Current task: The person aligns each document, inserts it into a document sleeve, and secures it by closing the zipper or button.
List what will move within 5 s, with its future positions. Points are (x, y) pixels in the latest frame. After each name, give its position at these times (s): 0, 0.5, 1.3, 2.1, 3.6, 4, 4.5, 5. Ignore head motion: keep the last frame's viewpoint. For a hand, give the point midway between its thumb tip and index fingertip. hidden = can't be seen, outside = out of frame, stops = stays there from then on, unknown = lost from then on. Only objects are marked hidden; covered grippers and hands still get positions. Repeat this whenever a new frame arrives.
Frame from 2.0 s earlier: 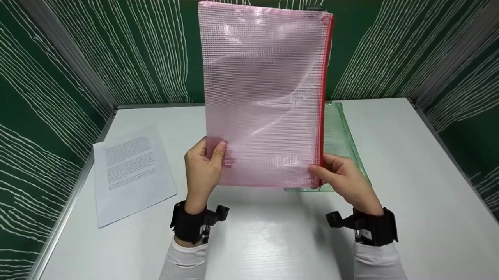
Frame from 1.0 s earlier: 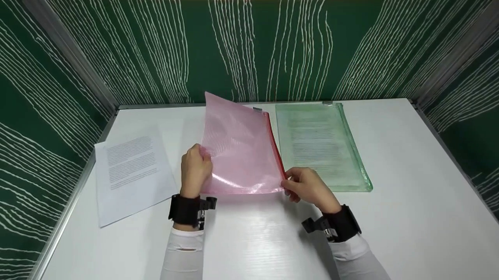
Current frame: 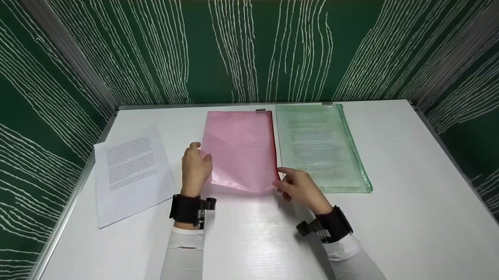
white printed paper document: (133, 173) (133, 173) (133, 173) (133, 173) (138, 171) (141, 166) (157, 133) (244, 132)
left hand: (215, 148) (217, 149) (217, 156) (144, 175) (123, 194) (118, 183) (131, 161) (208, 158)
right hand: (285, 174) (284, 175) (288, 178) (234, 174) (193, 181) (198, 181) (227, 156) (289, 145)

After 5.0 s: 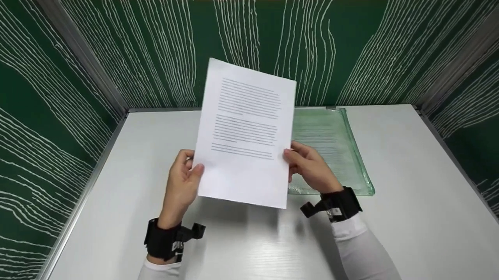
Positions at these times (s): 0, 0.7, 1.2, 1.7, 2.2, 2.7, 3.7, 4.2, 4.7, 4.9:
pink mesh zipper document sleeve: (244, 152) (244, 152) (244, 152) (244, 152) (242, 152) (239, 153) (233, 150) (235, 150) (241, 153) (240, 153)
white printed paper document: (246, 134) (285, 152) (305, 148) (334, 146) (336, 149) (331, 151) (312, 161) (309, 167) (314, 162) (317, 162)
left hand: (212, 159) (253, 162) (260, 169) (277, 182) (280, 184) (268, 185) (257, 170) (257, 168) (264, 174) (264, 173)
right hand: (291, 147) (329, 157) (351, 151) (378, 151) (381, 152) (376, 153) (353, 158) (347, 160) (355, 157) (357, 157)

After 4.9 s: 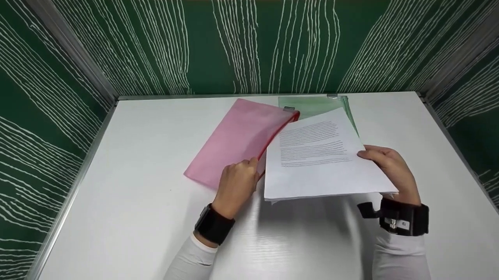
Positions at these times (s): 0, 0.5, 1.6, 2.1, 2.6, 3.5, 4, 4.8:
pink mesh zipper document sleeve: (238, 145) (245, 146) (244, 147) (243, 145) (244, 145) (243, 145) (244, 149) (233, 156)
white printed paper document: (320, 156) (310, 157) (311, 149) (310, 147) (308, 146) (305, 146) (299, 148) (284, 155)
left hand: (263, 166) (264, 167) (268, 176) (273, 183) (266, 183) (265, 184) (275, 186) (262, 176)
right hand: (362, 150) (352, 152) (356, 148) (358, 146) (357, 145) (353, 145) (342, 145) (320, 154)

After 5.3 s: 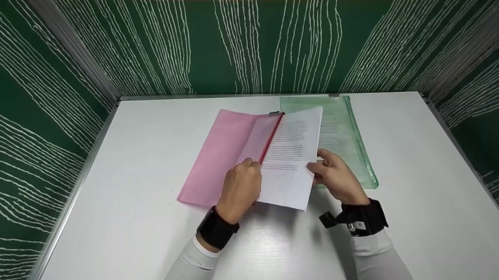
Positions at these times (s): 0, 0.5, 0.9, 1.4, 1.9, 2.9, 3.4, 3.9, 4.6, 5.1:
pink mesh zipper document sleeve: (231, 158) (240, 157) (246, 156) (245, 156) (248, 157) (255, 159) (256, 158) (257, 159) (265, 162) (266, 162)
white printed paper document: (279, 158) (271, 159) (266, 158) (263, 156) (260, 155) (259, 157) (258, 158) (259, 158) (266, 161) (267, 161)
left hand: (264, 173) (269, 173) (273, 173) (273, 171) (276, 172) (280, 172) (281, 171) (283, 171) (297, 193) (292, 194)
right hand: (316, 156) (311, 157) (309, 159) (306, 160) (305, 159) (303, 160) (300, 162) (302, 164) (307, 158) (310, 156)

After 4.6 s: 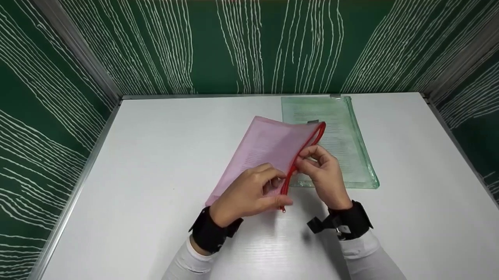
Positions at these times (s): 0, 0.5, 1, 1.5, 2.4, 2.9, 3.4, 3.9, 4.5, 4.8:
left hand: (298, 192) (293, 193) (286, 180) (285, 179) (287, 182) (291, 181) (290, 180) stops
right hand: (309, 157) (311, 155) (312, 154) (301, 175) (297, 184) (299, 180) (302, 178) stops

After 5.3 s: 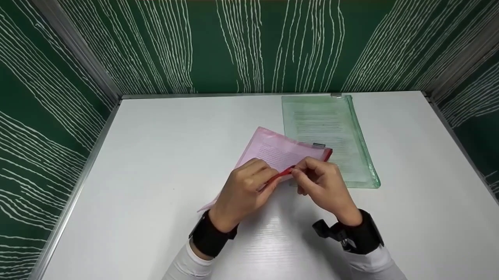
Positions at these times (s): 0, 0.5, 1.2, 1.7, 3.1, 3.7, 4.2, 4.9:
left hand: (289, 177) (286, 175) (284, 173) (282, 173) (276, 171) (273, 169) (271, 169) (268, 169)
right hand: (304, 174) (307, 171) (308, 169) (312, 167) (316, 161) (321, 160) (322, 158) (327, 158)

